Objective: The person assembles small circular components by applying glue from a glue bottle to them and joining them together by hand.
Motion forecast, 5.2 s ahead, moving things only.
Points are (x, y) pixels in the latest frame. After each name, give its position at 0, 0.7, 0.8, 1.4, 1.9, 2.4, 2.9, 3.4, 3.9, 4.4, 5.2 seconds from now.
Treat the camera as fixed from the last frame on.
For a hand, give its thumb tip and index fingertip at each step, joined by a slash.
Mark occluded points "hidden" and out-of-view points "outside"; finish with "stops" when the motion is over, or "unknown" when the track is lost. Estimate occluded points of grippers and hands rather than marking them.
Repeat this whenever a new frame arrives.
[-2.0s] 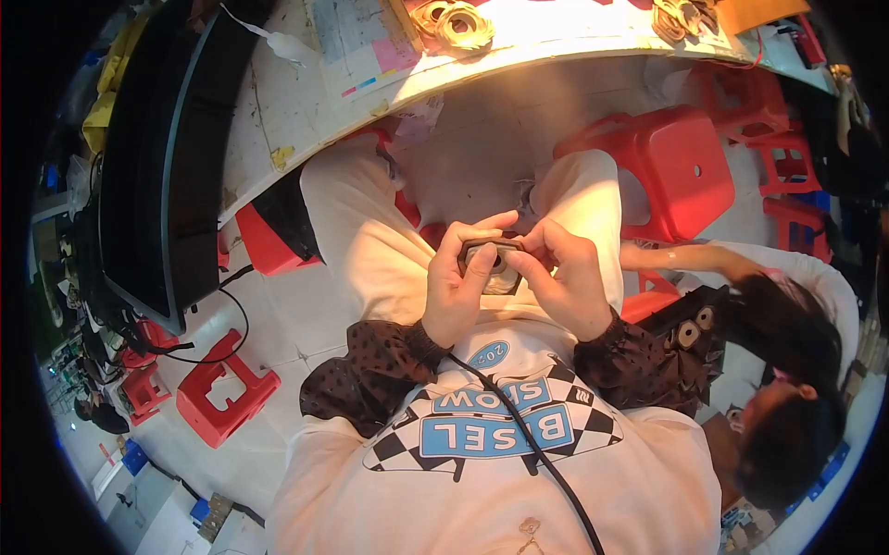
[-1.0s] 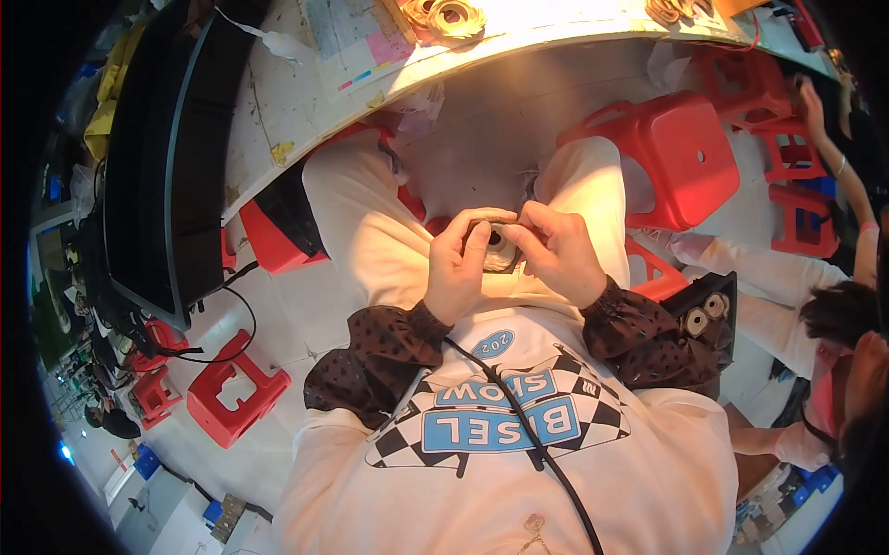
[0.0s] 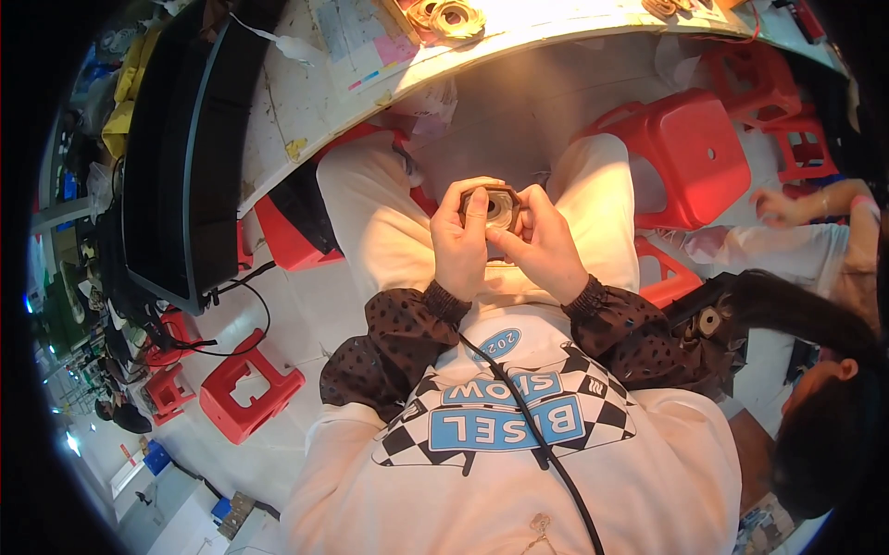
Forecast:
brown and beige layered ring component: (493, 210) (484, 219) (484, 220) (483, 229) (492, 238) (480, 213) (513, 214) (519, 230) (512, 251) (516, 253) (526, 249)
left hand: (479, 189)/(493, 186) (476, 210)/(486, 205) (474, 209)/(484, 205) (473, 206)/(484, 207) (482, 210)/(489, 210) (478, 196)/(481, 194) (524, 190)/(530, 190) (529, 208)/(531, 208) (529, 227)/(532, 231) (522, 228)/(530, 229) (520, 216)/(537, 222)
right hand: (493, 228)/(507, 211) (471, 226)/(492, 225) (470, 226)/(491, 225) (483, 220)/(502, 221) (495, 222)/(504, 234) (483, 227)/(483, 242) (518, 219)/(516, 229) (533, 229)/(529, 244) (526, 240)/(527, 247) (534, 240)/(531, 249) (543, 239)/(543, 247)

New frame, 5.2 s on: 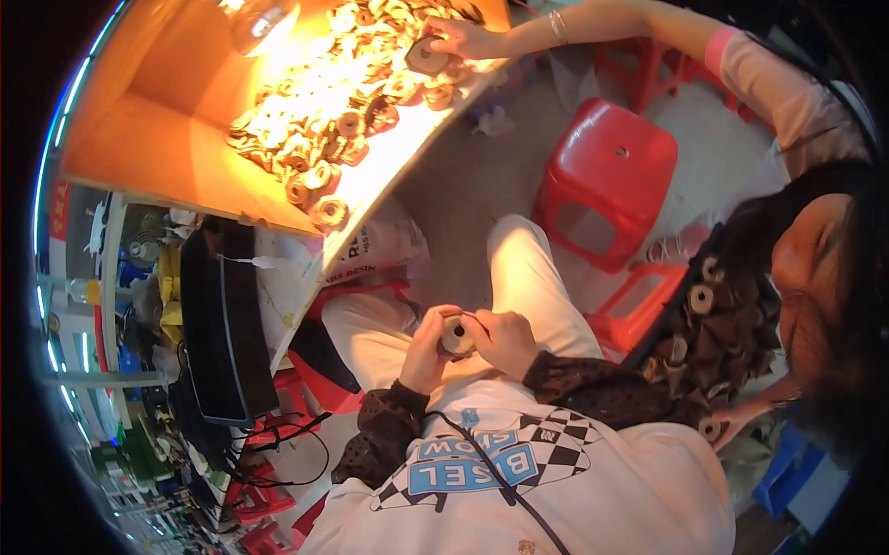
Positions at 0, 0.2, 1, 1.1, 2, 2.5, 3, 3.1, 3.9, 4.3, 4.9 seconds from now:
brown and beige layered ring component: (457, 334) (458, 333) (460, 328) (461, 328) (459, 332) (457, 327) (458, 328) (457, 322) (442, 329) (439, 328) (468, 336)
left hand: (436, 314)/(457, 312) (433, 312)/(460, 312) (450, 311)/(463, 305) (452, 313)/(464, 307) (450, 315)/(460, 312) (447, 312)/(455, 309) (444, 312)/(454, 305) (441, 312)/(452, 302) (419, 320)/(438, 307) (422, 319)/(439, 303) (459, 322)/(473, 315)
right hand: (465, 322)/(476, 327) (465, 318)/(474, 323) (467, 316)/(481, 325) (466, 314)/(480, 322) (462, 322)/(479, 329) (460, 320)/(476, 329) (463, 317)/(474, 326) (462, 313)/(472, 324) (456, 321)/(466, 343) (453, 322)/(470, 334) (482, 324)/(496, 331)

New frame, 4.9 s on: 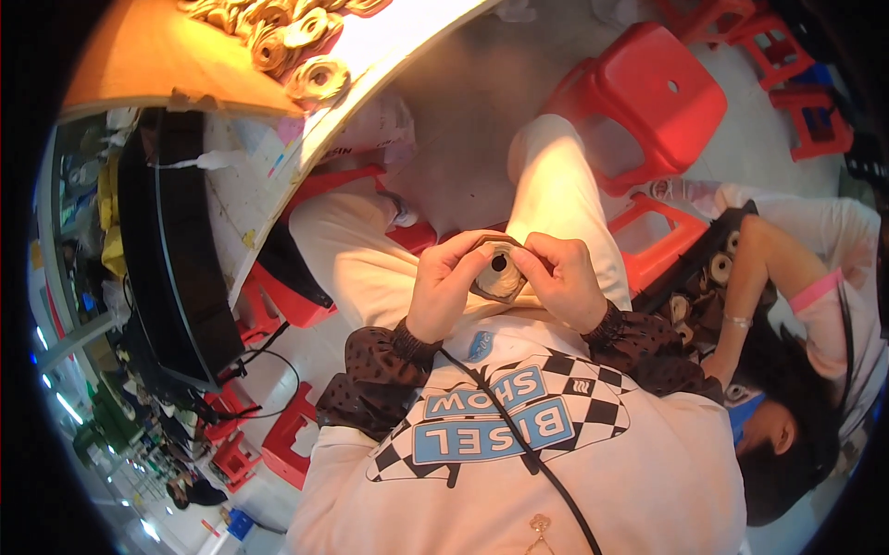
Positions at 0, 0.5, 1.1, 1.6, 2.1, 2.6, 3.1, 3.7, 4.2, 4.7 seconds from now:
brown and beige layered ring component: (497, 268) (648, 279) (661, 294) (661, 292) (658, 289) (658, 289) (645, 297) (608, 290) (567, 253) (521, 240)
left hand: (492, 251)/(507, 241) (648, 266)/(658, 262) (661, 282)/(669, 272) (661, 278)/(668, 270) (656, 274)/(663, 267) (656, 272)/(661, 265) (649, 283)/(659, 275) (613, 283)/(631, 263) (571, 239)/(582, 225) (520, 226)/(527, 209)
right hand: (517, 255)/(531, 265) (660, 301)/(665, 287) (659, 312)/(680, 293) (660, 314)/(671, 299) (658, 314)/(669, 299) (657, 315)/(668, 301) (663, 299)/(670, 296) (621, 284)/(634, 272) (586, 246)/(592, 236) (535, 227)/(536, 217)

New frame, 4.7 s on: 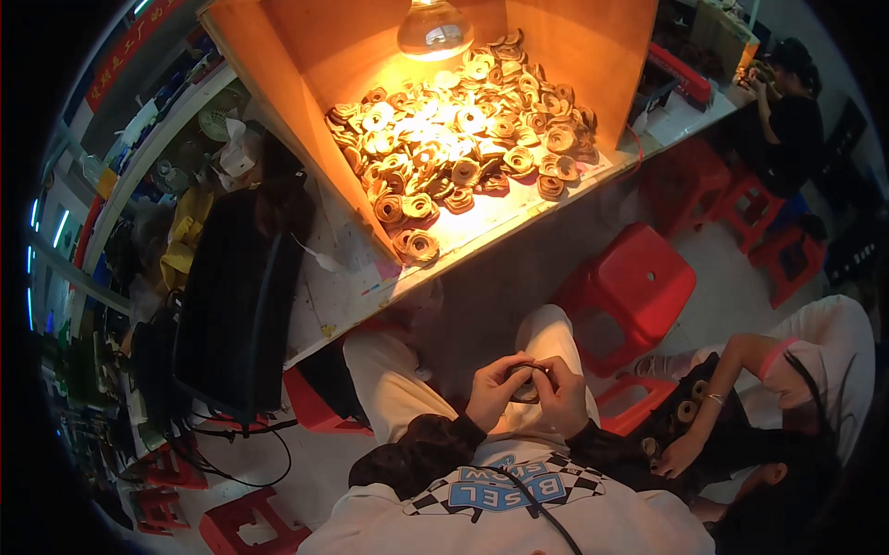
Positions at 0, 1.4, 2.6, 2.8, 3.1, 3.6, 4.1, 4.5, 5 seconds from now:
brown and beige layered ring component: (525, 382) (503, 410) (531, 413) (528, 413) (528, 416) (538, 414) stops
left hand: (525, 371)/(531, 362) (498, 391)/(508, 385) (538, 393)/(545, 393) (533, 393)/(539, 392) (535, 394)/(542, 392) stops
right hand: (536, 373)/(537, 367) (510, 397)/(512, 388) (540, 405)/(551, 403) (534, 406)/(547, 402) (535, 406)/(546, 400) (544, 406)/(557, 401) stops

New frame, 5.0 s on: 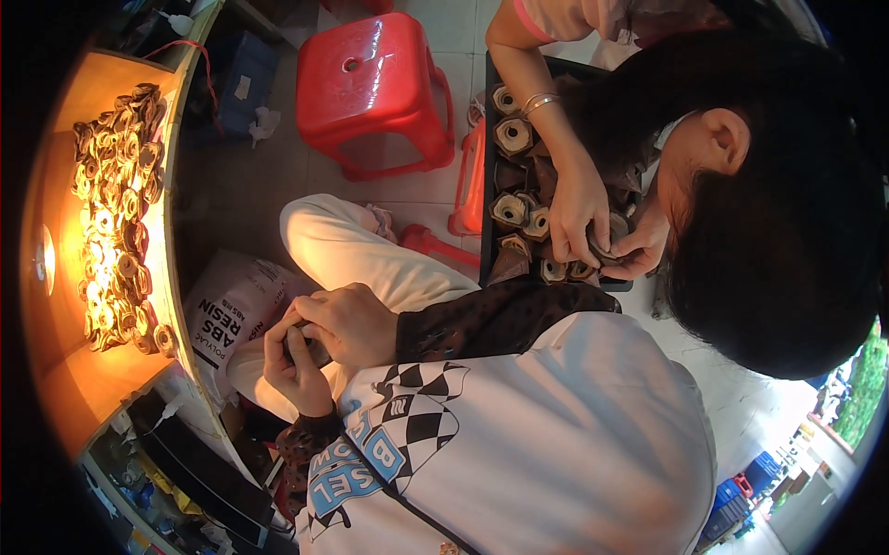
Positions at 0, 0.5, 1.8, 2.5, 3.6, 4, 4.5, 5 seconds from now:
brown and beige layered ring component: (311, 345) (310, 346) (330, 341) (313, 386) (296, 380) (293, 366) (308, 350) (314, 355)
left hand: (292, 330)/(298, 318) (290, 330)/(297, 318) (309, 327)/(311, 314) (297, 379)/(291, 367) (286, 376)/(264, 356) (283, 361)/(271, 341) (297, 340)/(296, 326) (302, 345)/(301, 330)
right hand: (313, 331)/(308, 316) (311, 332)/(308, 318) (325, 325)/(322, 317) (306, 370)/(309, 366) (290, 361)/(296, 358) (289, 349)/(296, 346) (307, 336)/(313, 328) (318, 344)/(311, 332)

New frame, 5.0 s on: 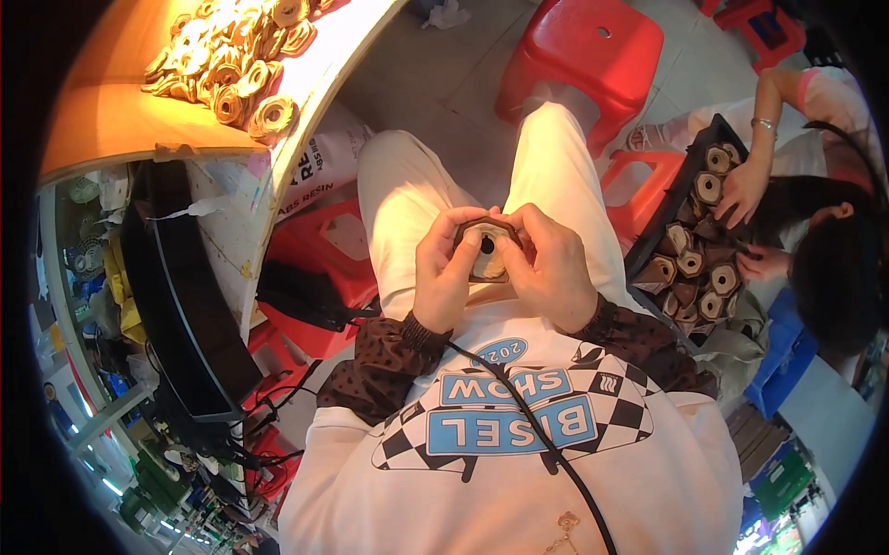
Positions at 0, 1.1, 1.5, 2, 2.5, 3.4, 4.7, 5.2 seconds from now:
brown and beige layered ring component: (486, 248) (475, 232) (474, 228) (466, 226) (464, 229) (472, 215) (484, 210) (534, 212)
left hand: (476, 230)/(484, 215) (470, 217)/(476, 204) (467, 207)/(474, 196) (459, 202)/(465, 194) (438, 205)/(435, 173) (448, 196)/(456, 168) (463, 189)/(482, 178) (535, 195)/(545, 183)
right hand: (505, 241)/(507, 224) (483, 209)/(487, 210) (479, 203)/(484, 203) (472, 199)/(478, 202) (473, 206)/(480, 209) (507, 191)/(486, 200) (500, 226)/(494, 197) (533, 226)/(542, 200)

